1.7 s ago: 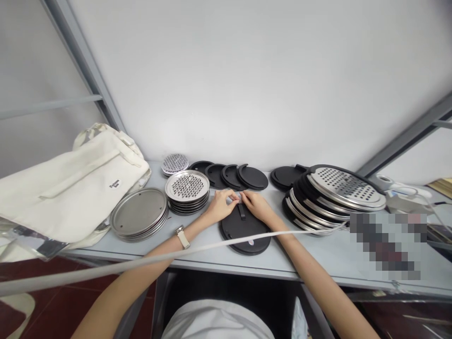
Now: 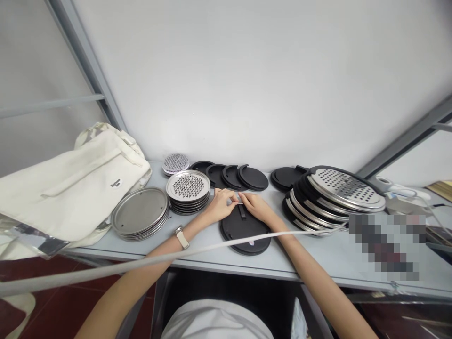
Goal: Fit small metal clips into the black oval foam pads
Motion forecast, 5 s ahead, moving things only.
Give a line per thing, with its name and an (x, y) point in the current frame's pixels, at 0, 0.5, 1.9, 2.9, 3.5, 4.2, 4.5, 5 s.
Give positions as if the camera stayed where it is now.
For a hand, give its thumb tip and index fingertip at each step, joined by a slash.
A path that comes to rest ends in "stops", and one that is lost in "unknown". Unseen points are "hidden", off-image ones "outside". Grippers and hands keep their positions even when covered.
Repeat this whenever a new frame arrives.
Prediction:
black oval pad: (246, 228) (245, 229) (246, 227) (247, 226) (246, 223) (243, 215) stops
small metal clip: (239, 201) (240, 201) (242, 200) (242, 200) (241, 197) (241, 191) stops
left hand: (236, 202)/(236, 204) (236, 202)/(237, 203) (240, 202)/(242, 203) (241, 202)/(242, 203) (238, 198)/(240, 198) (240, 193)/(242, 193) stops
right hand: (240, 194)/(240, 204) (241, 196)/(242, 204) (243, 194)/(244, 200) (244, 194)/(242, 198) (243, 191)/(244, 200) (242, 186)/(242, 194) stops

